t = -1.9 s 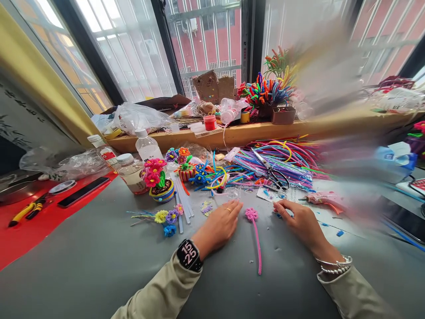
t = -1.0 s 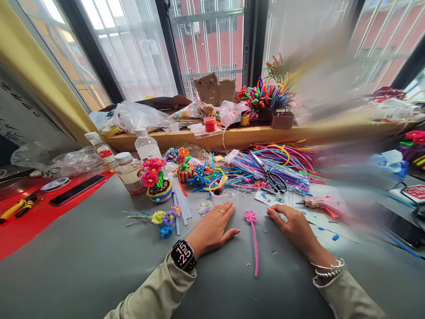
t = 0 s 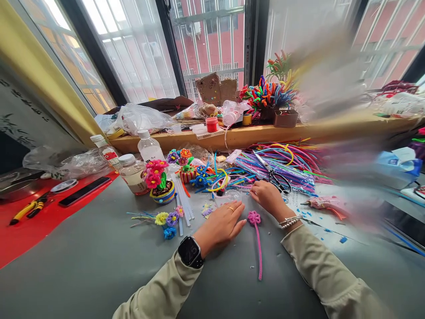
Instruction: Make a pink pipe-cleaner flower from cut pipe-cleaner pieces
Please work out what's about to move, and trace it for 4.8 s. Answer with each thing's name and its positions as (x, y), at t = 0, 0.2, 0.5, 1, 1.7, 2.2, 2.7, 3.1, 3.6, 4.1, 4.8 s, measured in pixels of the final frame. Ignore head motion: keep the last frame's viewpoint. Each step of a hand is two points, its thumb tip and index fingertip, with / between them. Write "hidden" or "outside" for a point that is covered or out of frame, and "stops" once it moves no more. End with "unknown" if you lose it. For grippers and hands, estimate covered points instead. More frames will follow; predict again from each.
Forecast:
pink pipe-cleaner flower: (254, 219) (254, 219) (254, 219) (254, 219) (254, 219) (254, 219) (254, 219) (254, 219) (254, 219) (254, 219) (263, 202)
left hand: (246, 223)/(246, 208) (255, 215)/(253, 203) (260, 212)/(255, 202) (262, 211)/(255, 198) (257, 215)/(254, 202) (215, 224)/(213, 206) (236, 229)/(225, 205) (222, 240)/(211, 214) (230, 241)/(217, 213) (222, 227)/(221, 207) (265, 198)/(261, 199)
right hand: (251, 191)/(252, 193) (255, 186)/(255, 188) (256, 187)/(256, 190) (256, 190)/(256, 192) (257, 190)/(256, 192) (256, 190)/(256, 193) (256, 192)/(257, 193) (257, 191)/(256, 194) (258, 194)/(257, 196) (260, 202)/(259, 203) (261, 193)/(260, 196)

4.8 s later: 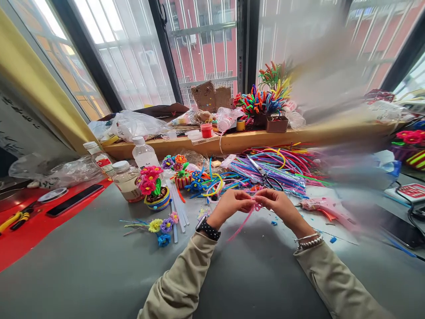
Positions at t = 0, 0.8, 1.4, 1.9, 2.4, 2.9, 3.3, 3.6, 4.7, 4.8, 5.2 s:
pink pipe-cleaner flower: (256, 205) (251, 196) (251, 197) (251, 196) (251, 199) (251, 198) (251, 198) (250, 197) (261, 190) (260, 189) (250, 193)
left hand: (259, 201)/(255, 202) (250, 196)/(249, 195) (253, 199)/(248, 201) (252, 195)/(248, 196) (251, 199)/(250, 202) (251, 197)/(247, 199) (253, 201)/(244, 197) (252, 199)/(242, 196) (255, 198)/(257, 197) (258, 199)/(256, 196) (252, 197)/(253, 193)
right hand: (255, 197)/(255, 199) (257, 203)/(250, 200) (254, 204)/(250, 202) (256, 195)/(253, 197) (253, 199)/(251, 202) (253, 196)/(250, 195) (253, 199)/(251, 200) (253, 200)/(250, 198) (264, 189)/(264, 190) (263, 190)/(263, 190) (253, 197)/(253, 194)

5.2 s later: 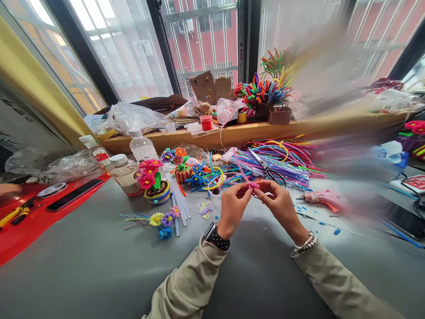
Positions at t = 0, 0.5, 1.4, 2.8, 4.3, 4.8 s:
right hand: (255, 190)/(255, 187) (256, 191)/(254, 189) (256, 192)/(252, 189) (257, 194)/(253, 192) (258, 192)/(261, 196) (262, 190)/(261, 189)

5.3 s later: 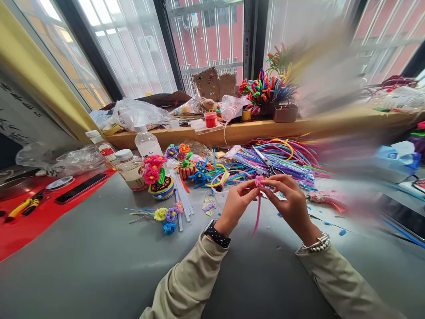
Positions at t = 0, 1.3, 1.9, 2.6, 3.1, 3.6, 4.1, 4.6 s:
left hand: (263, 190)/(264, 182) (262, 190)/(266, 187) (263, 192)/(265, 191) (264, 190)/(266, 188) (265, 193)/(265, 189) (260, 190)/(264, 181) (261, 189)/(262, 183) (261, 189)/(262, 184)
right hand: (264, 190)/(261, 183) (266, 190)/(260, 186) (267, 191)/(260, 191) (272, 193)/(268, 185) (273, 192)/(271, 187) (269, 187)/(264, 185) (263, 190)/(261, 184) (264, 190)/(260, 186)

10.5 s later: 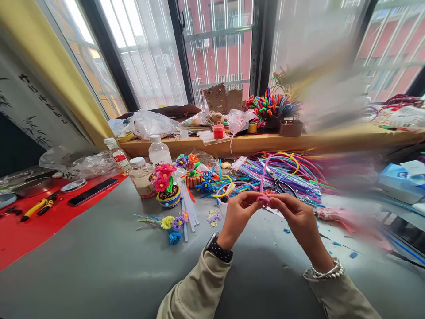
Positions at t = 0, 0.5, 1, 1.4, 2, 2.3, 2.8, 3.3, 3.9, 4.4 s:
pink pipe-cleaner flower: (264, 200) (263, 213) (238, 218) (248, 235) (242, 234) (246, 244) (245, 233) stops
left hand: (266, 203)/(266, 198) (264, 213)/(264, 214) (241, 217)/(241, 218) (249, 237)/(251, 238) (243, 236)/(247, 234) (248, 254)/(254, 244) (251, 241)/(254, 228) (257, 206)/(262, 202) (214, 196)/(217, 198) (236, 195)/(240, 195)
right hand: (273, 201)/(268, 197) (279, 196)/(276, 197) (289, 208)/(289, 209) (285, 224)/(286, 228) (294, 218)/(294, 219) (276, 201)/(273, 201) (273, 191)/(272, 200) (256, 215)/(250, 209) (260, 209)/(254, 205) (262, 203)/(256, 200)

